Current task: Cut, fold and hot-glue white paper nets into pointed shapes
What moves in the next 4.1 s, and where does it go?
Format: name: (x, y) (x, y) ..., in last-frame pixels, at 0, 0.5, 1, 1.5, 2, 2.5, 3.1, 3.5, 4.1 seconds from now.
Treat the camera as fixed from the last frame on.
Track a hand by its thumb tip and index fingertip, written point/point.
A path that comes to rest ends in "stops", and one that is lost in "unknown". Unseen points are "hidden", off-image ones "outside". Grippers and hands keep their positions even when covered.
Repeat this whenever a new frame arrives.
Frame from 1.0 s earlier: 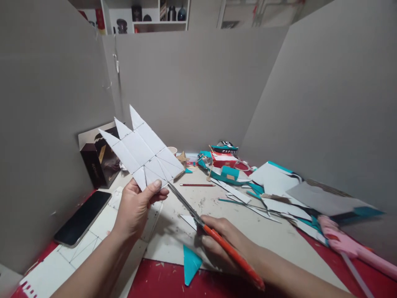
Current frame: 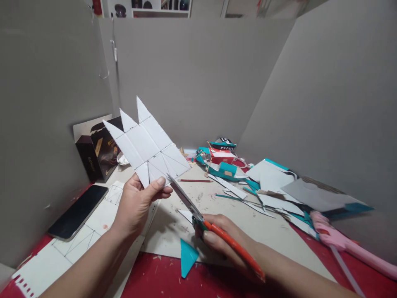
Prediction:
left hand: (165, 179)/(161, 174) (167, 179)/(163, 175) (168, 181)/(165, 177) stops
right hand: (204, 235)/(210, 244) (204, 236)/(208, 244) (201, 234)/(207, 239) (201, 235)/(206, 239) (199, 234)/(206, 239) (198, 230)/(210, 239) (198, 230)/(210, 240) (198, 228)/(212, 239) (198, 228)/(215, 237)

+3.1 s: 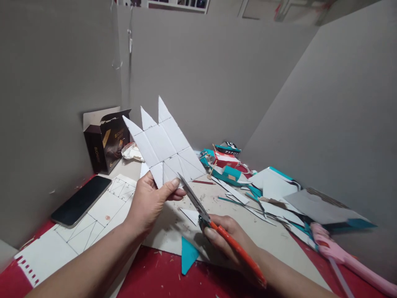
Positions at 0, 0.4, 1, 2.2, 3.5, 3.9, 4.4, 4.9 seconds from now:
white paper net with pointed flaps: (163, 145) (163, 145) (163, 141) (170, 144) (181, 152) (181, 152) (183, 154) (185, 156)
left hand: (181, 179)/(177, 176) (180, 179)/(177, 176) (180, 177)/(175, 175) (175, 172)/(175, 167) (184, 181)/(187, 176) (185, 181)/(187, 178) (186, 182)/(185, 184) (189, 185)/(187, 189)

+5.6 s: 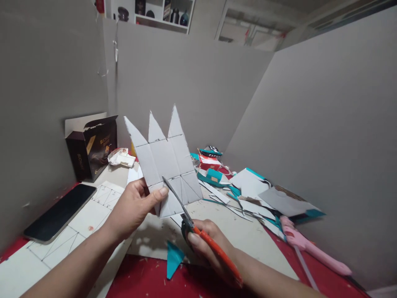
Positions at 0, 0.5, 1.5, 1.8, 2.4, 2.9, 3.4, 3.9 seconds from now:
white paper net with pointed flaps: (166, 162) (160, 167) (162, 176) (163, 176) (151, 172) (167, 188) (174, 188) (131, 165)
scissors with orange and green handles: (192, 228) (192, 228) (220, 206) (226, 202) (222, 223) (186, 245) (196, 221) (202, 253)
teal and white triangular offcut: hidden hidden (181, 207) (186, 209) (174, 196) hidden hidden hidden
left hand: (168, 188)/(167, 190) (160, 182)/(162, 175) (172, 195)/(170, 197) (174, 195)/(172, 208) (163, 189)/(160, 198) (173, 202)/(172, 200) (177, 206)/(175, 210) (137, 177)/(138, 174)
right hand: (189, 236)/(198, 247) (188, 239)/(198, 248) (196, 212)/(201, 212) (202, 209)/(207, 210) (200, 215)/(203, 209) (192, 232)/(186, 225) (198, 219)/(199, 216) (197, 239)/(197, 238)

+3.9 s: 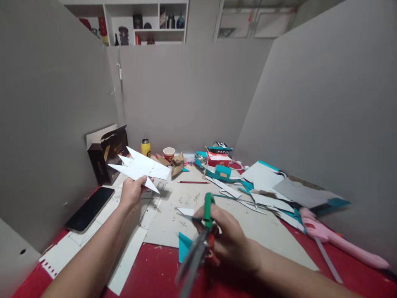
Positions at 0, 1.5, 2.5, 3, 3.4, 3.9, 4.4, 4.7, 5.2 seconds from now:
white paper net with pointed flaps: (141, 168) (185, 180) (191, 177) (166, 161) (139, 151) (137, 151) (139, 157) (139, 159) (139, 161)
scissors with orange and green handles: (205, 236) (219, 197) (226, 196) (225, 195) (203, 207) (193, 216) stops
left hand: (148, 178)/(148, 175) (182, 197)/(180, 193) (190, 204)/(190, 202) (176, 188)/(171, 188) (157, 172)/(152, 173) (159, 174)/(157, 175) (163, 177)/(159, 178) stops
right hand: (201, 226)/(199, 224) (202, 202)/(210, 200) (209, 198)/(216, 200) (206, 199)/(208, 197) (194, 215)/(195, 210) (186, 229)/(193, 227) (183, 228)/(188, 230) (183, 228)/(190, 231) (183, 227)/(193, 232)

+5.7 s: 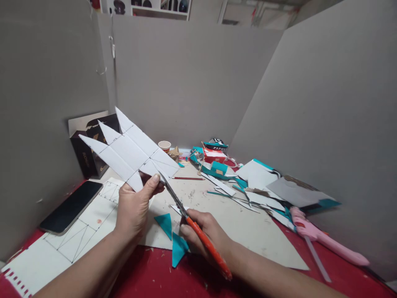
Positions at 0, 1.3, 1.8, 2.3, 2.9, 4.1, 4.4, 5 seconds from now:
left hand: (159, 176)/(156, 171) (160, 176)/(157, 172) (155, 173)/(155, 173) (153, 169)/(150, 166) (154, 171)/(154, 169) (155, 172)/(155, 170) (154, 171)/(155, 171) (159, 175)/(158, 175)

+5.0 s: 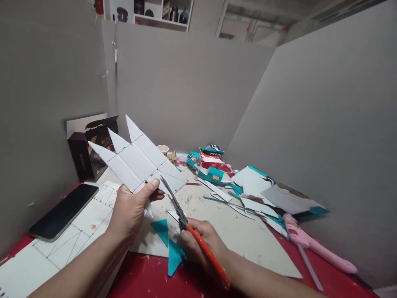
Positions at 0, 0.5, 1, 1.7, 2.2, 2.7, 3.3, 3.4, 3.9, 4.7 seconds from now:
white paper net with pointed flaps: (137, 161) (137, 162) (136, 166) (137, 166) (140, 167) (140, 165) (124, 156) (152, 175) (193, 172) (188, 173)
scissors with orange and green handles: (186, 224) (186, 225) (186, 225) (188, 224) (188, 223) (188, 222) (208, 207) (210, 199) (224, 195) (214, 200)
left hand: (158, 180)/(158, 180) (158, 180)/(157, 181) (155, 178)/(152, 173) (156, 177)/(153, 172) (159, 180)/(156, 178) (158, 177)/(154, 171) (138, 166)/(135, 161) (161, 187)/(160, 182) (178, 199)/(181, 189) (196, 216)/(193, 206)
right hand: (179, 237)/(188, 243) (179, 235)/(191, 246) (179, 234)/(187, 243) (181, 232)/(190, 242) (181, 230)/(191, 242) (181, 233)/(190, 241) (196, 211)/(197, 220) (197, 208)/(197, 214) (205, 202)/(203, 214) (200, 207)/(196, 215)

